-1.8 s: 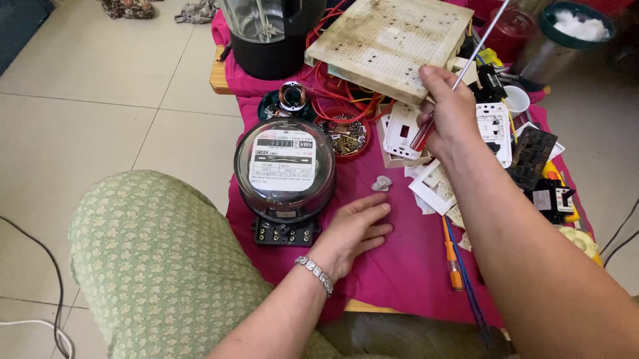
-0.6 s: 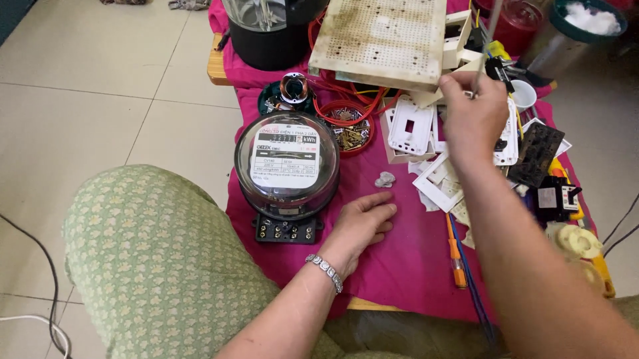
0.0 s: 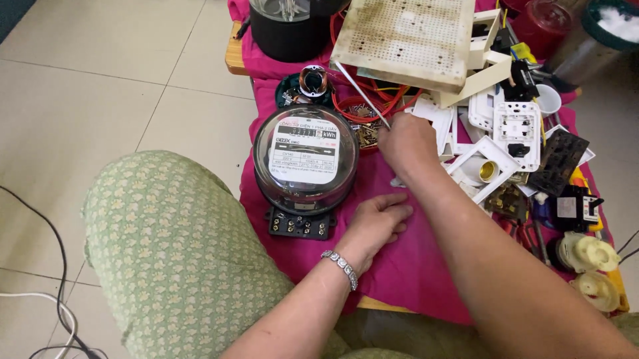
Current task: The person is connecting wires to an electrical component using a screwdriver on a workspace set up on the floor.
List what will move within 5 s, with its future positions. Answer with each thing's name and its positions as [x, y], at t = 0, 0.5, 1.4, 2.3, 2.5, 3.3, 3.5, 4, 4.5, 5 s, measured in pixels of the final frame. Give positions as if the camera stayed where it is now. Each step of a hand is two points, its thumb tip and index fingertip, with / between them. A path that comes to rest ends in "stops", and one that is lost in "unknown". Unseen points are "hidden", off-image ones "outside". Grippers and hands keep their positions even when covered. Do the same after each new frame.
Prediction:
long red-handled screwdriver: [379, 117] [380, 118] [470, 177] [461, 214] [454, 219] [565, 130] [565, 116] [576, 90] [573, 93] [597, 90]
red bowl of screws: [361, 126] [367, 131] [446, 209] [427, 229] [418, 235] [425, 232] stops
black circuit breaker with mostly blue wires: [521, 80] [521, 80] [521, 80] [521, 80] [521, 80] [521, 80] [521, 80] [521, 80] [539, 84] [560, 71]
left hand: [410, 211]/[404, 201] [409, 210]/[402, 201] [391, 211]/[389, 192] [356, 230]/[352, 230] [380, 232]/[369, 223] [411, 171]/[403, 177] [407, 172]/[404, 184] [404, 178]/[402, 183] stops
right hand: [387, 134]/[390, 136] [390, 138]/[401, 134] [490, 217]/[479, 188] [460, 235]/[455, 215] [450, 240]/[448, 225] [541, 146]/[543, 144] [545, 129]/[547, 128] [536, 104]/[555, 103] [543, 107]/[558, 110] [560, 94]/[578, 99]

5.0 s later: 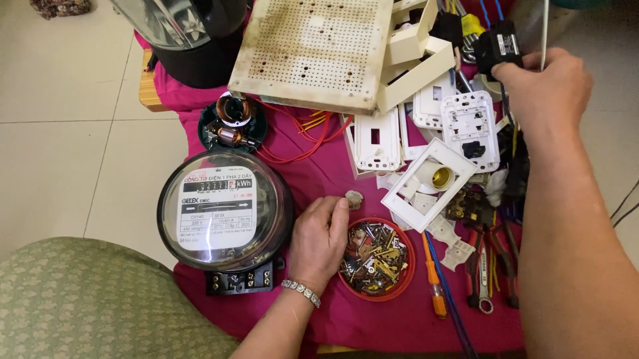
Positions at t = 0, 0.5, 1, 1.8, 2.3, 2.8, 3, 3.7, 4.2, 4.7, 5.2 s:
long red-handled screwdriver: [543, 60] [556, 81] [431, 178] [479, 102] [507, 58] [489, 47] [491, 51] [551, 116] [446, 191] [428, 175] [412, 184]
black circuit breaker with mostly blue wires: [497, 48] [490, 55] [376, 193] [351, 188] stops
black circuit breaker with two yellow wires: [447, 28] [447, 28] [447, 28] [447, 28] [447, 28] [447, 28] [444, 35] [500, 57] [376, 199] [365, 168] [350, 188]
short pale pink wire: hidden hidden hidden hidden hidden hidden hidden hidden [415, 205] [404, 179] [388, 192]
left hand: [343, 204]/[346, 209] [343, 205]/[345, 209] [344, 214]/[353, 213] [354, 220]/[355, 210] [354, 210]/[352, 208] [354, 212]/[352, 208] [352, 214]/[352, 210] [351, 214]/[348, 211] [350, 224]/[349, 212] [355, 232]/[355, 218] [353, 233]/[351, 222]
right hand: [505, 70]/[525, 72] [504, 78]/[500, 92] [399, 205]/[401, 195] [425, 148]/[425, 147] [482, 65]/[484, 77] [468, 69]/[468, 82] [464, 64]/[468, 76] [512, 110]/[505, 123] [425, 212]/[421, 220] [411, 191]/[412, 178] [401, 200]/[403, 184]

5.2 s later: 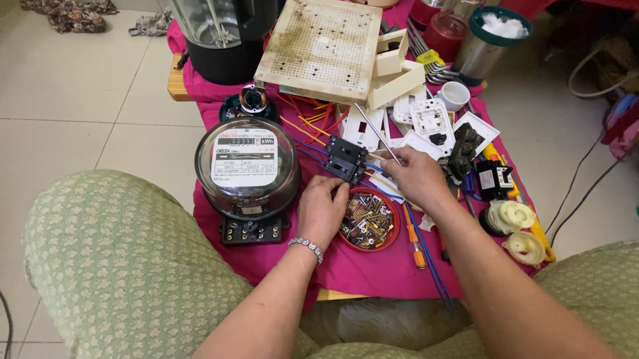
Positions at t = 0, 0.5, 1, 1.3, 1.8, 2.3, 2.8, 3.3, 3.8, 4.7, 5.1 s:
long red-handled screwdriver: [392, 155] [409, 178] [400, 208] [399, 206] [400, 206] [406, 191] [407, 182] [373, 182] [361, 191] [386, 156] [399, 178]
black circuit breaker with mostly blue wires: [341, 170] [341, 170] [341, 170] [341, 170] [341, 170] [340, 169] [339, 174] [312, 170] [308, 170] [326, 168] [319, 179]
black circuit breaker with two yellow wires: [345, 153] [341, 151] [341, 151] [341, 151] [341, 151] [341, 151] [341, 151] [341, 151] [341, 151] [353, 158] [349, 170]
left hand: [346, 188]/[344, 185] [344, 185]/[343, 184] [348, 185]/[342, 181] [337, 186]/[335, 184] [334, 192]/[342, 184] [338, 213]/[332, 207] [338, 215]/[338, 209] [341, 214]/[338, 210] [321, 184]/[326, 192] [344, 198]/[335, 185] [332, 205]/[330, 203]
right hand: [385, 165]/[385, 157] [403, 191]/[407, 174] [390, 219]/[399, 209] [402, 223]/[398, 210] [399, 225]/[395, 213] [401, 197]/[404, 188] [392, 197]/[399, 196] [350, 204]/[354, 204] [339, 209]/[341, 198] [380, 170]/[382, 171] [377, 188]/[378, 194]

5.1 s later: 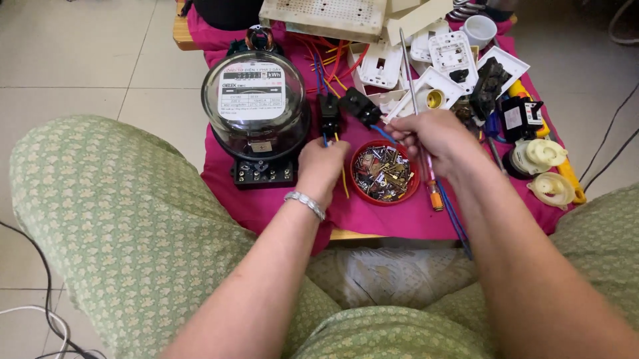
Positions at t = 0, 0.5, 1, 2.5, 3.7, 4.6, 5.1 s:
long red-handled screwdriver: [415, 110] [415, 127] [454, 125] [410, 137] [431, 188] [436, 181] [429, 173]
black circuit breaker with mostly blue wires: [329, 112] [330, 110] [336, 99] stops
black circuit breaker with two yellow wires: [360, 107] [369, 106] [397, 106] [347, 114] [342, 116] stops
short pale pink wire: hidden hidden [415, 134] [353, 162] [339, 164] [328, 166] [320, 163]
small crumpled gray wad: hidden [350, 139] [361, 138] [378, 128] stops
left hand: [344, 148]/[341, 149] [339, 140]/[351, 129] [358, 139]/[360, 133] [358, 102]/[347, 105] [345, 101]/[347, 107] [334, 94]/[354, 117] [329, 98]/[349, 115]
right hand: [392, 123]/[392, 130] [390, 137]/[394, 146] [427, 141]/[425, 149] [401, 174]/[403, 134] [450, 210]/[430, 186] [450, 185]/[427, 178] [440, 177]/[408, 171]

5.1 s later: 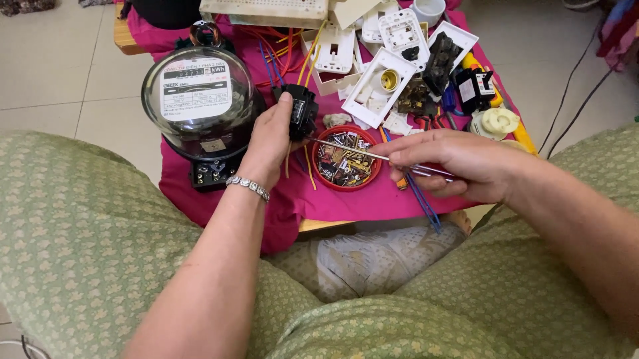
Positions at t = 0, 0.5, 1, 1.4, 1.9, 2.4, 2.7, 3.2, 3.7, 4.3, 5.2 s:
black circuit breaker with two yellow wires: [301, 113] [301, 115] [303, 114] [303, 116] [302, 119] stops
short pale pink wire: [288, 162] [289, 166] [289, 170] [290, 173] [293, 172] stops
left hand: [284, 96]/[308, 110] [290, 98]/[309, 119] [286, 99]/[303, 120] [297, 101]/[303, 110] stops
right hand: [393, 160]/[366, 158] [391, 178]/[371, 160] [394, 166]/[393, 178] [396, 175]/[388, 149] [405, 170]/[396, 147] [406, 171]/[397, 152] [407, 172]/[398, 157] [409, 166]/[399, 150] [407, 167]/[396, 161] [405, 161]/[397, 152] [409, 164]/[398, 145]

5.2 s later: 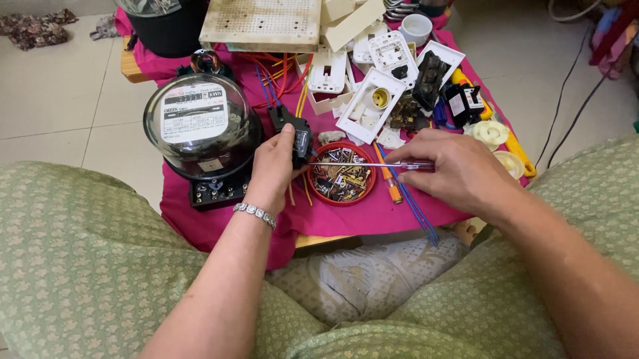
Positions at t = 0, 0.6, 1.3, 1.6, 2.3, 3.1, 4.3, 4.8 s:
long red-handled screwdriver: [379, 165] [378, 167] [343, 161] [339, 166] [411, 146] [416, 158] [362, 186] [362, 187]
black circuit breaker with two yellow wires: [300, 141] [297, 138] [298, 134] [302, 133] [281, 134] [285, 136] stops
short pale pink wire: [292, 192] [294, 186] [312, 178] [313, 175] [386, 157] hidden hidden hidden
left hand: [291, 125]/[303, 137] [284, 123]/[301, 134] [275, 121]/[295, 131] [279, 121]/[301, 132] [259, 121]/[278, 128] [264, 125]/[284, 133] [269, 122]/[286, 134] [282, 123]/[290, 130]
right hand: [402, 181]/[391, 162] [407, 179]/[398, 169] [330, 179]/[332, 192] [320, 190]/[321, 200] [386, 165]/[390, 170] [400, 178]/[406, 175] [378, 196]/[371, 193] [377, 196]/[372, 192]

